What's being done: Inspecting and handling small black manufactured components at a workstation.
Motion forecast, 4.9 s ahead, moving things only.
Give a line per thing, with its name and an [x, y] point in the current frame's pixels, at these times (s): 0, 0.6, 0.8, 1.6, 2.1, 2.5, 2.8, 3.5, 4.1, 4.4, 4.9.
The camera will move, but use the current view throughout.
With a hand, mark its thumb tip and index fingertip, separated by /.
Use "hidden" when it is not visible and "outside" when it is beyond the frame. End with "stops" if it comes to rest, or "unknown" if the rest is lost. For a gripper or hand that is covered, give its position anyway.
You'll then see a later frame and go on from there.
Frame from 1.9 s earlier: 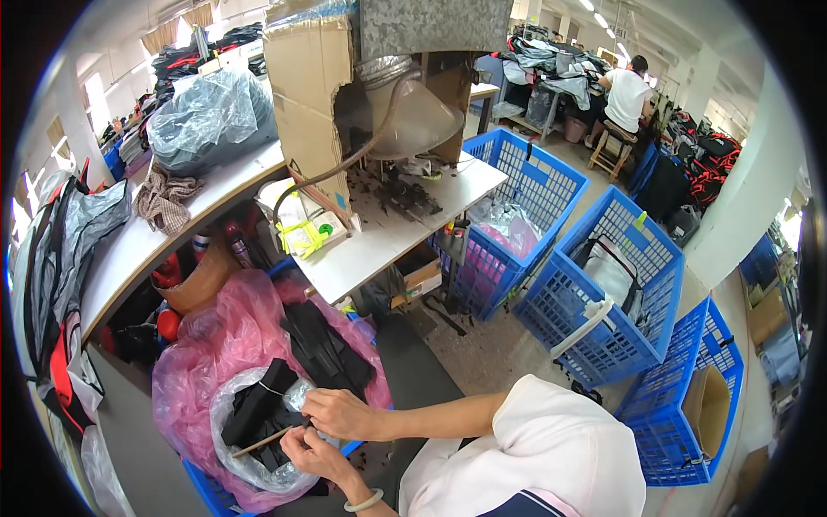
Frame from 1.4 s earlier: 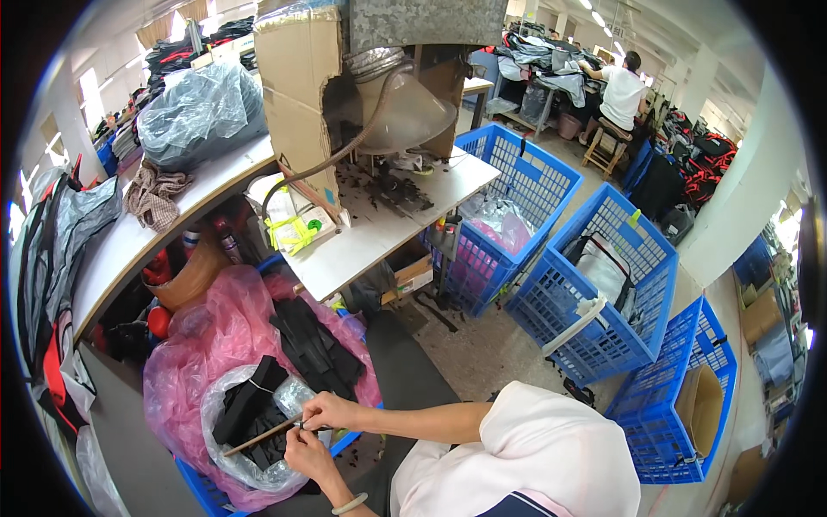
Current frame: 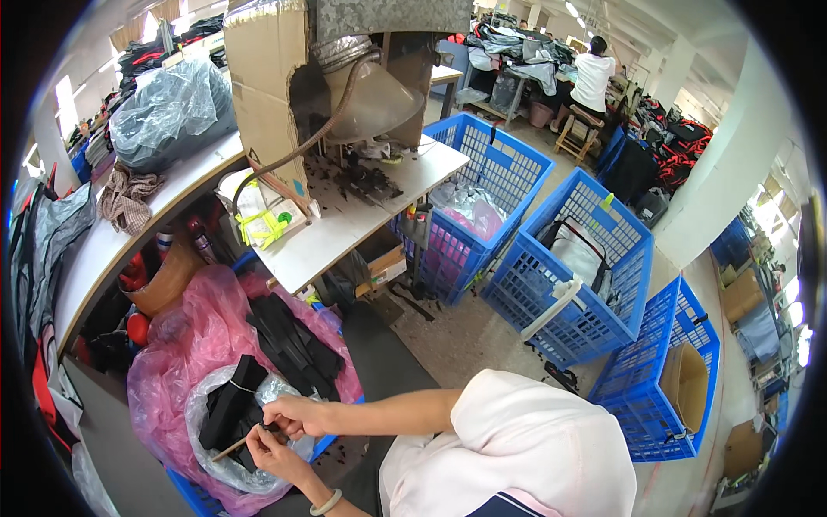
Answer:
short black fabric sleeve: [270, 428] [261, 416] [259, 418] [245, 438] [272, 445] stops
left hand: [260, 428]/[264, 427] [256, 422]/[256, 413] [256, 427]/[258, 414] [247, 444]/[260, 452] [260, 448]/[272, 456] [257, 454]/[264, 458] [261, 456]/[270, 462] [271, 453]/[272, 448] [277, 457]/[282, 446] [278, 467]/[271, 453] [286, 471]/[280, 460]
right hand: [266, 415]/[282, 416] [266, 421]/[256, 404] [263, 415]/[255, 397] [266, 441]/[250, 428] [282, 439]/[264, 437] [278, 442]/[259, 436] [281, 454]/[251, 431] [275, 445]/[258, 435] [275, 453]/[266, 445] [272, 428]/[266, 423] [271, 426]/[268, 420]

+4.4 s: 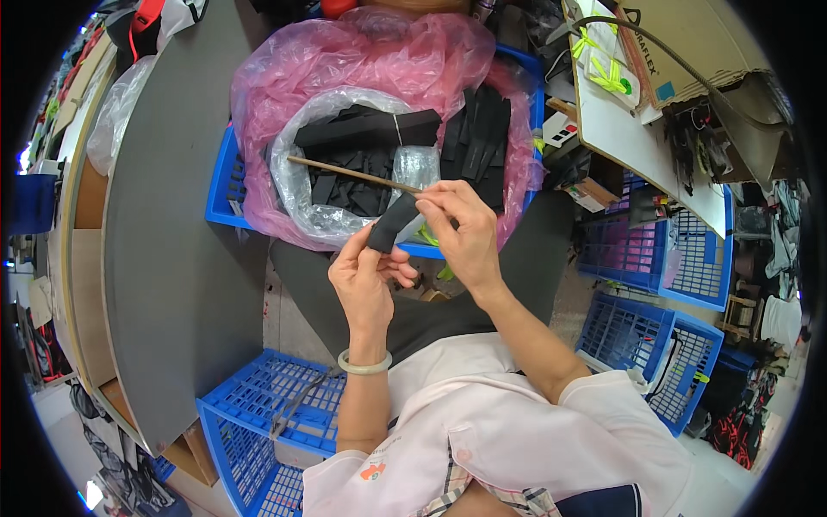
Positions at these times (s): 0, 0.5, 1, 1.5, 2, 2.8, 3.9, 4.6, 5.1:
short black fabric sleeve: [392, 224] [393, 222] [397, 232] [387, 237] [372, 250] [368, 230] [353, 211] [319, 226] [353, 228]
left hand: [376, 242]/[386, 222] [374, 249]/[383, 234] [384, 257]/[391, 225] [351, 233]/[366, 219] [390, 249]/[409, 224] [325, 203]/[363, 224] [349, 184]/[354, 201] [297, 195]/[315, 214] [338, 204]/[347, 222]
right hand: [427, 207]/[427, 196] [428, 204]/[430, 195] [420, 224]/[425, 217] [397, 246]/[388, 253] [385, 261]/[392, 306] [370, 237]/[377, 257] [363, 248]/[347, 224] [350, 240]/[322, 225] [367, 249]/[351, 234]

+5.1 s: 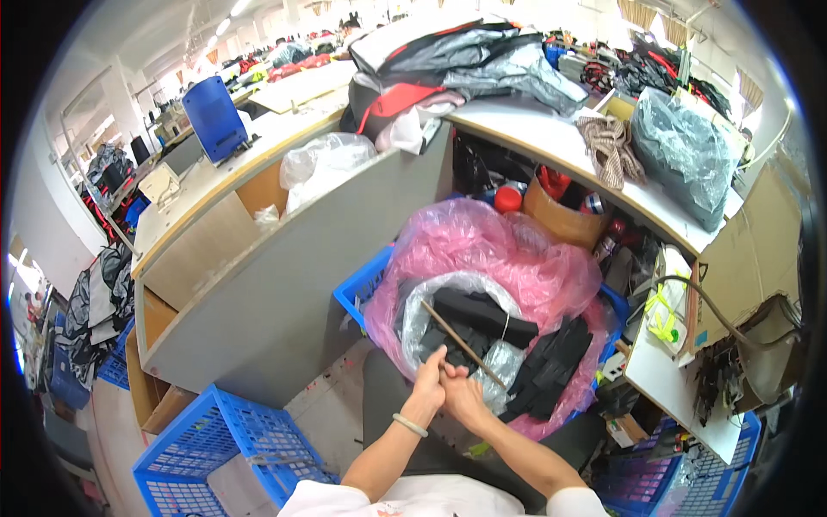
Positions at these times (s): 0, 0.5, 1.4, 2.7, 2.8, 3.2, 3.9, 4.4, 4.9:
short black fabric sleeve: [445, 370] [429, 359] [401, 331] [392, 319] [391, 320] [395, 314] [404, 316] [432, 340] [423, 331]
thin wooden stick: [465, 346] [465, 346] [445, 372] [426, 352] [424, 352] [430, 354] [438, 369] [455, 326] [474, 325]
left hand: [445, 348]/[443, 363] [443, 354]/[440, 369] [388, 311]/[405, 327] [420, 315]/[424, 335] [419, 315]/[424, 334] [386, 312]/[420, 329] [400, 313]/[414, 323] [442, 334]/[439, 342] [432, 321]/[441, 320]
right hand: [444, 389]/[440, 373] [441, 396]/[436, 380] [504, 413]/[498, 397] [466, 391]/[459, 377] [465, 391]/[458, 378] [462, 399]/[452, 392] [472, 403]/[469, 414] [469, 331]/[467, 329] [449, 331]/[448, 338]

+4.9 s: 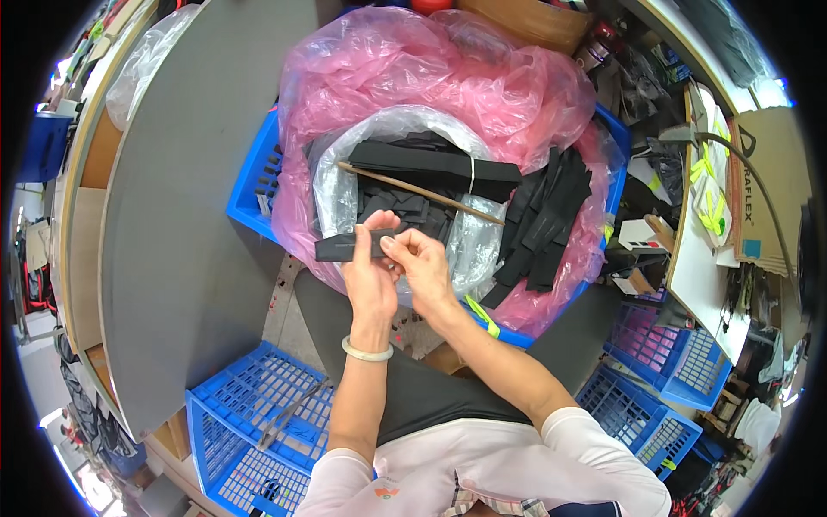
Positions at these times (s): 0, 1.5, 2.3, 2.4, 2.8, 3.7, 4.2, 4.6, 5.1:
short black fabric sleeve: [351, 246] [412, 211] [393, 304] [393, 307] [389, 323] [363, 330] [395, 351] [429, 378] [482, 409]
long black strap: hidden [512, 223] [488, 341] [488, 347] [476, 363] [433, 359] [440, 375] [428, 363] [489, 404]
left hand: [358, 228]/[373, 216] [439, 204]/[457, 201] [388, 274]/[411, 300] [387, 277]/[412, 300] [402, 300]/[450, 290] [348, 291]/[368, 308] [415, 325]/[414, 355] [484, 385]/[488, 383] [522, 427]/[512, 410]
right hand: [391, 233]/[392, 241] [527, 220]/[535, 206] [478, 354]/[499, 340] [472, 358]/[494, 347] [457, 360]/[477, 359] [435, 388]/[418, 348] [445, 384]/[439, 357] [504, 406]/[507, 390] [528, 421]/[523, 429]

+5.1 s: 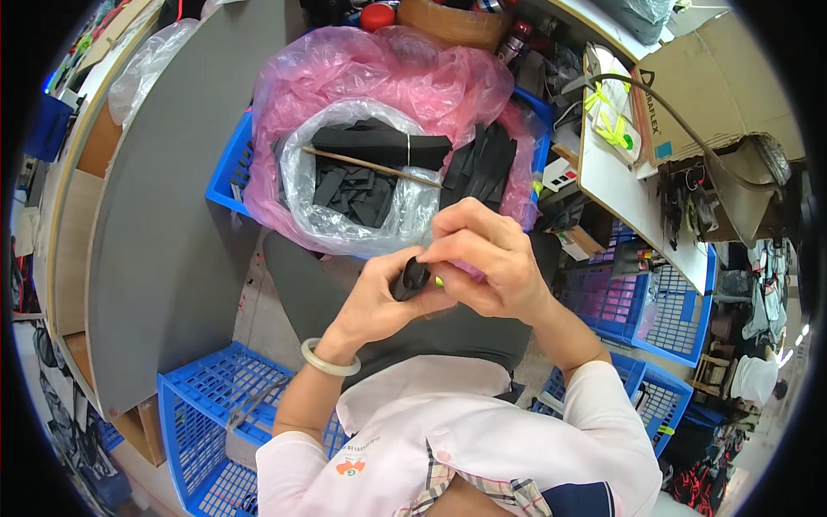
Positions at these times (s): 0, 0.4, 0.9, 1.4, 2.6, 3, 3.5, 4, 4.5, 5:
short black fabric sleeve: [410, 278] [403, 287] [401, 300] [400, 289] [379, 284] [388, 290] [397, 297] [406, 308] [395, 301] [408, 324]
long black strap: [415, 271] [409, 276] [370, 281] [327, 286] [373, 284] [321, 288] [327, 278] [355, 287] [381, 295] [416, 281]
left hand: [451, 295]/[439, 279] [437, 297]/[418, 289] [424, 272]/[397, 285] [413, 267]/[394, 277] [401, 254]/[375, 275] [412, 269]/[383, 281] [426, 275]/[390, 283] [425, 316]/[423, 289] [424, 319]/[442, 314] [412, 343]/[440, 351]
right hand: [444, 263]/[433, 252] [470, 252]/[475, 232] [415, 300]/[425, 287] [404, 300]/[415, 284] [398, 303]/[408, 293] [382, 313]/[397, 286] [384, 322]/[402, 294] [423, 292]/[428, 282] [421, 280]/[414, 272] [440, 229]/[435, 228]

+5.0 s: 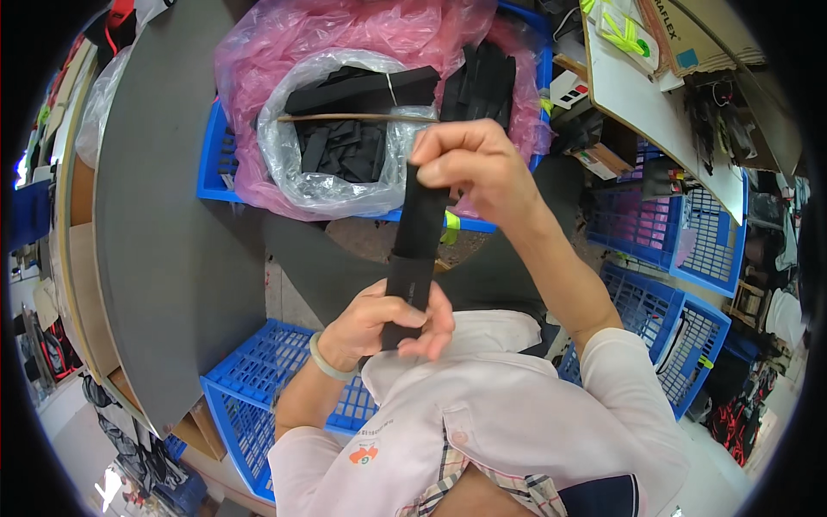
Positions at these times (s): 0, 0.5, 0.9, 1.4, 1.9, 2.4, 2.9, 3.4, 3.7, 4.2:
short black fabric sleeve: [407, 297] [411, 239] [411, 232] [430, 182] hidden hidden hidden hidden hidden hidden
long black strap: [417, 239] [409, 236] [410, 234] [430, 181] [494, 120] [485, 115] stops
short black fabric sleeve: hidden hidden hidden hidden [320, 157] [320, 157] [320, 155] [353, 167] [373, 181] [402, 183]
left hand: [414, 320]/[448, 323] [425, 247]/[451, 250] [428, 224]/[451, 231] [445, 197]/[453, 206] [445, 143]/[450, 146] [315, 171]/[305, 167] [333, 162]/[317, 154] [341, 156]/[333, 173] [355, 183]/[365, 188] [413, 212]/[402, 192]
right hand: [423, 183]/[418, 182] [394, 181]/[397, 188] [394, 139]/[394, 156] [429, 141]/[449, 153] [490, 82]/[500, 84] [335, 138]/[336, 132] [369, 171]/[368, 171] [372, 173]/[369, 163] [390, 186]/[381, 170] [421, 195]/[415, 185]

